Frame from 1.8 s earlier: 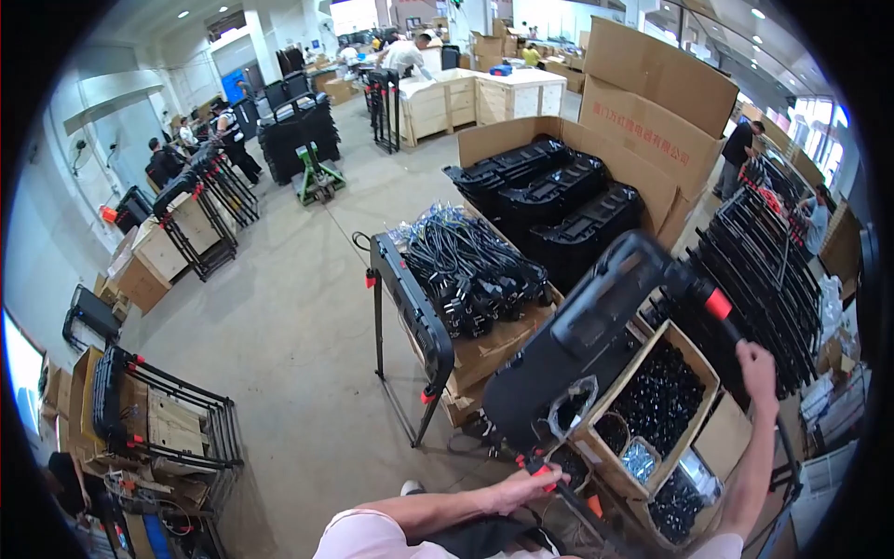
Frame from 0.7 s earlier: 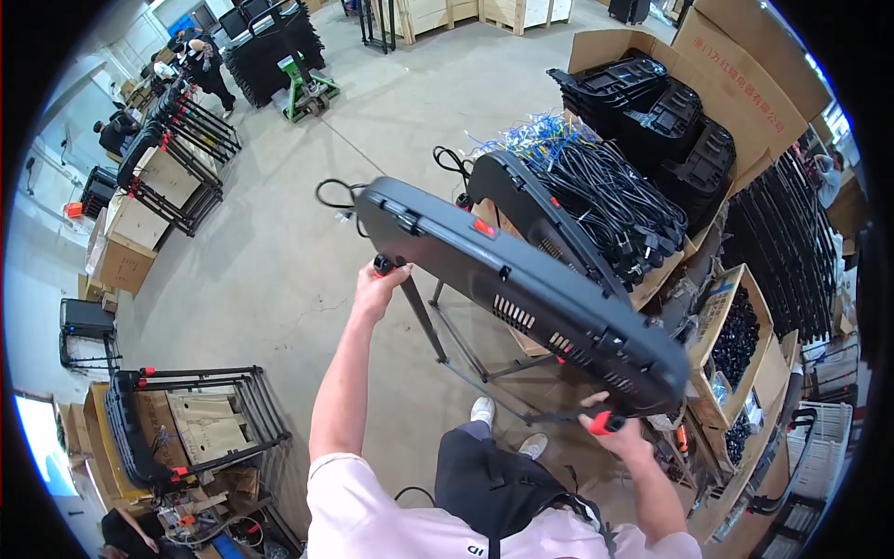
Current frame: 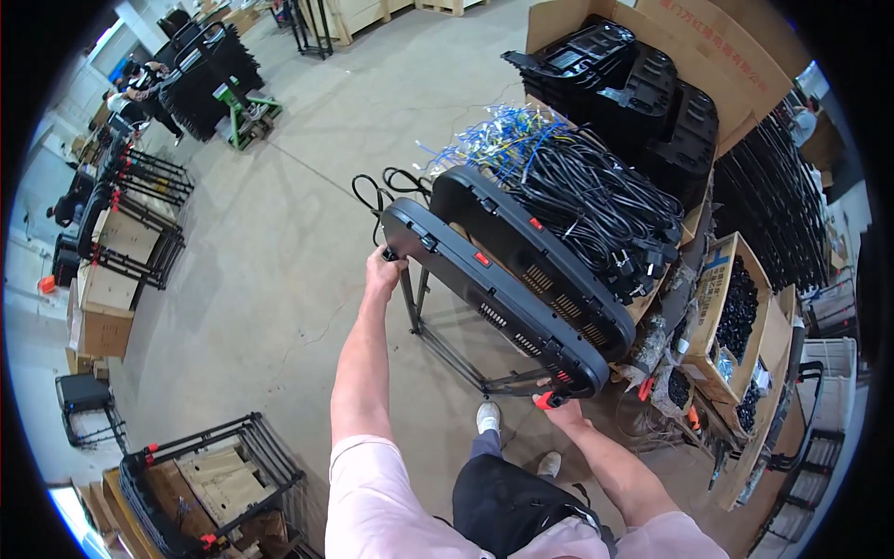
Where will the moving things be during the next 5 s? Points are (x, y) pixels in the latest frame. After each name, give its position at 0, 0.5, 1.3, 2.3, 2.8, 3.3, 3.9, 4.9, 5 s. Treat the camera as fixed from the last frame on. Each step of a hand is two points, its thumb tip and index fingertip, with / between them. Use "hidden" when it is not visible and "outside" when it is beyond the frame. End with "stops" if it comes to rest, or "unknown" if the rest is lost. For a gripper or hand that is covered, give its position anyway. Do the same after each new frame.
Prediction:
black treadmill frame with console panel: (492, 298) (489, 303) (472, 300) (472, 300) (472, 300) hidden hidden hidden hidden
black tubular frame with red clips: (807, 412) (807, 412) (807, 412) (807, 412) (807, 412) (807, 412) (807, 412) (791, 453) (789, 463)
left hand: (406, 262)/(397, 245) (411, 258)/(404, 242) (403, 454)/(404, 447) (502, 498)/(498, 491) (531, 484)/(526, 478) (591, 451)/(585, 446) (629, 444)/(623, 440) (773, 465)/(774, 459) (778, 481)/(779, 475)
right hand: (532, 397)/(540, 385) (534, 400)/(536, 391) (583, 437)/(585, 437) (617, 525)/(612, 523) (608, 534)/(602, 533) (633, 531)/(627, 530) (759, 499)/(756, 498) (786, 476)/(779, 480) (780, 486)/(773, 489)

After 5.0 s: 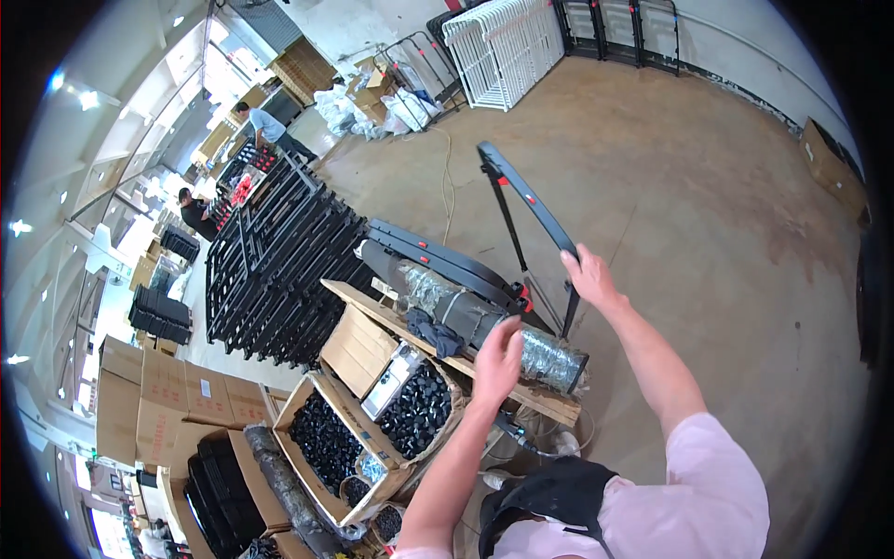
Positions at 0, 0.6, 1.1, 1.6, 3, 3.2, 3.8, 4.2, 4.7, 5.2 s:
black tubular frame with red clips: (531, 226) (635, 254) (552, 280) (358, 380) (407, 431) stops
pneumatic drill: (511, 430) (511, 430) (511, 430) (511, 430) (511, 430) (498, 425) (521, 431) (487, 394) (485, 385) (493, 395)
left hand: (520, 335)/(516, 320) (647, 298)/(640, 314) (424, 446)/(421, 437) (312, 522)/(321, 524) (337, 520)/(330, 516) (378, 487)/(376, 480) (523, 374)/(536, 367) (523, 345)/(529, 356) (523, 343)/(529, 355) (522, 358)/(528, 361)
right hand: (564, 255)/(575, 262) (654, 391)/(641, 399) (658, 363)/(643, 369) (572, 314)/(562, 317) (516, 421)/(522, 401) (516, 422)/(523, 416) (546, 442)/(563, 448) (523, 385)/(544, 389) (524, 384)/(544, 376) (523, 394)/(540, 384)

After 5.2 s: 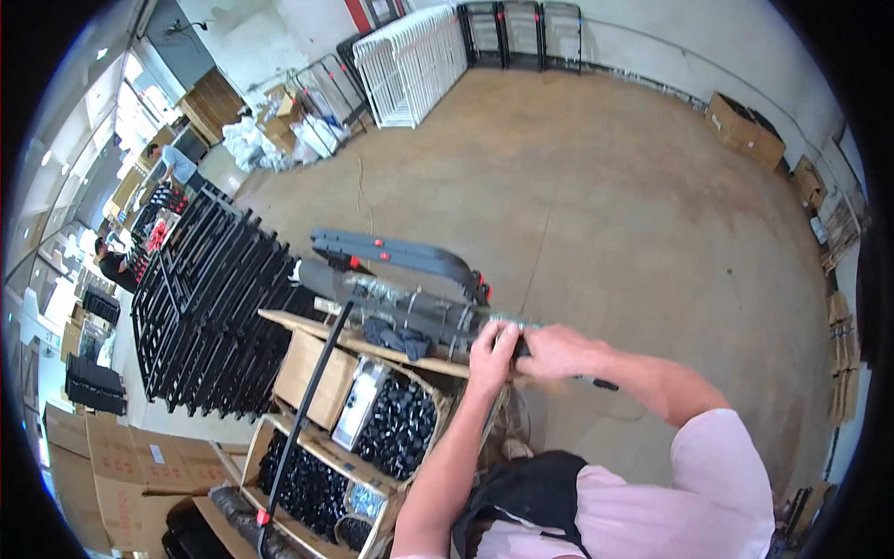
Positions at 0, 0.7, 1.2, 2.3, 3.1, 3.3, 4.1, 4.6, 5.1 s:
pneumatic drill: (525, 348) (493, 370) (450, 378) (279, 270) (286, 277) (284, 288) outside stops
left hand: (514, 327)/(518, 331) (525, 315)/(526, 318) (507, 293)/(515, 309) (310, 256)/(324, 259) (318, 257)/(329, 259) (315, 253)/(319, 259) (319, 516)/(333, 522) (310, 531)/(323, 536) (309, 531)/(319, 536)
right hand: (525, 361)/(536, 350) (542, 363)/(548, 354) (514, 354)/(528, 351) (332, 284)/(346, 282) (343, 288)/(351, 290) (333, 286)/(343, 285) (355, 532)/(325, 516) (340, 545)/(316, 529) (338, 545)/(313, 527)

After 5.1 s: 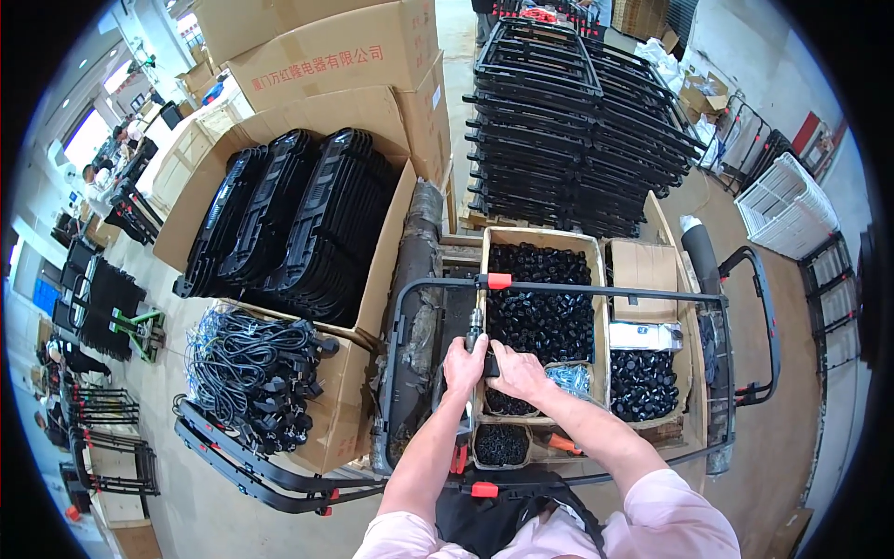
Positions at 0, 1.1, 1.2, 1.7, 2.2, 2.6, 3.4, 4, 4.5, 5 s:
pneumatic drill: (479, 348) (480, 335) (481, 333) (480, 336) (475, 341) (493, 345) (494, 343) (498, 336) stops
left hand: (482, 337)/(467, 346) (487, 326)/(464, 333) (487, 325)/(464, 332) (487, 330)/(460, 334) (485, 339)/(461, 343) (502, 341)/(481, 349) (504, 338)/(481, 344) (508, 334)/(483, 336) stops
right hand: (491, 382)/(496, 343) (493, 369)/(498, 333) (495, 370)/(496, 341) (494, 375)/(494, 352) (490, 383)/(492, 355) (503, 386)/(512, 348) (506, 380)/(515, 349) (509, 375)/(516, 338) (510, 372)/(513, 340) (510, 376)/(510, 347)

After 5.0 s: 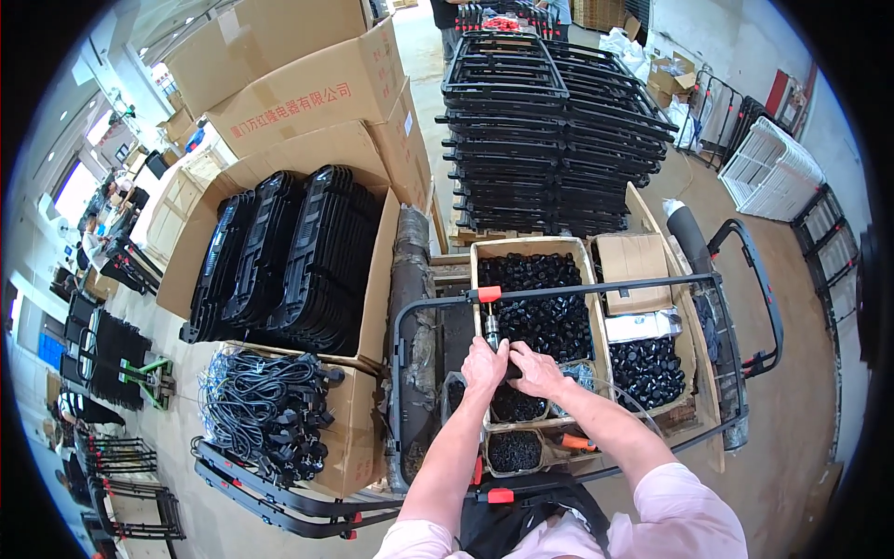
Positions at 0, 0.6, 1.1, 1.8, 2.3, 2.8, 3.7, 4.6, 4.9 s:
pneumatic drill: (494, 345) (493, 354) (518, 455) (494, 527) (490, 522) (490, 515) (485, 519) (502, 521) (501, 517)
left hand: (506, 342)/(483, 347) (504, 350)/(480, 356) (523, 451)/(510, 452) (497, 522)/(493, 525) (493, 518)/(484, 517) (494, 510)/(484, 511) (493, 515)/(482, 513) (509, 519)/(499, 519) (509, 515)/(497, 517)
right hand: (512, 383)/(509, 355) (509, 392)/(508, 363) (539, 497)/(539, 462) (512, 553)/(508, 527) (501, 551)/(504, 523) (502, 545)/(505, 515) (499, 550)/(501, 534) (515, 551)/(519, 526) (516, 548)/(521, 520)

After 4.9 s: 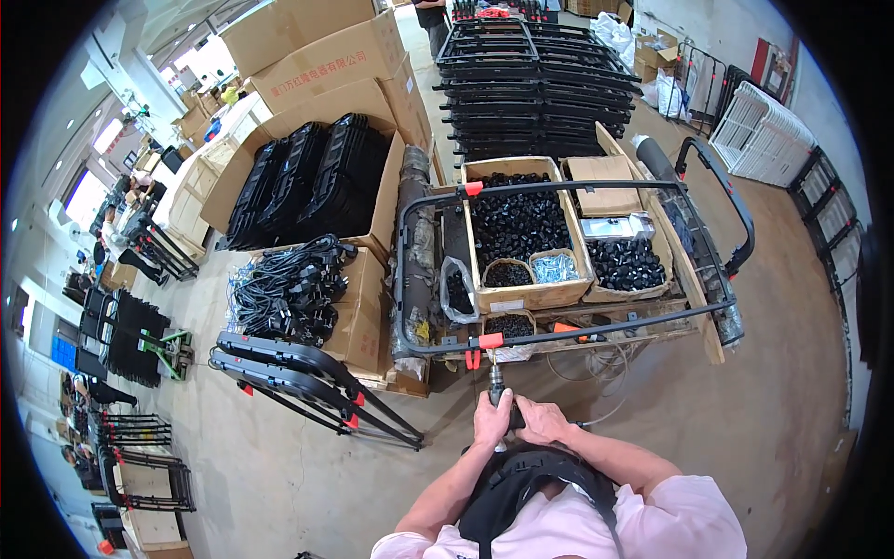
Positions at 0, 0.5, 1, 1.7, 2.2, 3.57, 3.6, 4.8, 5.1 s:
pneumatic drill: (500, 395) (501, 390) (500, 391) (503, 409) (613, 394) hidden hidden (685, 316) (685, 316)
small black plastic end cap: hidden hidden hidden hidden hidden (613, 257) (617, 255) (670, 189) (663, 180)
small black plastic end cap: hidden hidden hidden hidden hidden (620, 265) (619, 267) (716, 303) (732, 313)
left hand: (507, 392)/(498, 400) (509, 385)/(495, 392) (509, 385)/(495, 393) (511, 403)/(500, 408) (576, 378)/(578, 376) (617, 255)/(612, 254) (620, 251)/(615, 252) (669, 191)/(673, 185) (666, 185)/(666, 176)
right hand: (518, 432)/(520, 400) (516, 424)/(517, 387) (518, 427)/(517, 404) (520, 442)/(520, 421) (613, 407)/(624, 389) (625, 280)/(624, 275) (620, 281)/(620, 276) (713, 307)/(716, 300) (729, 318)/(733, 310)

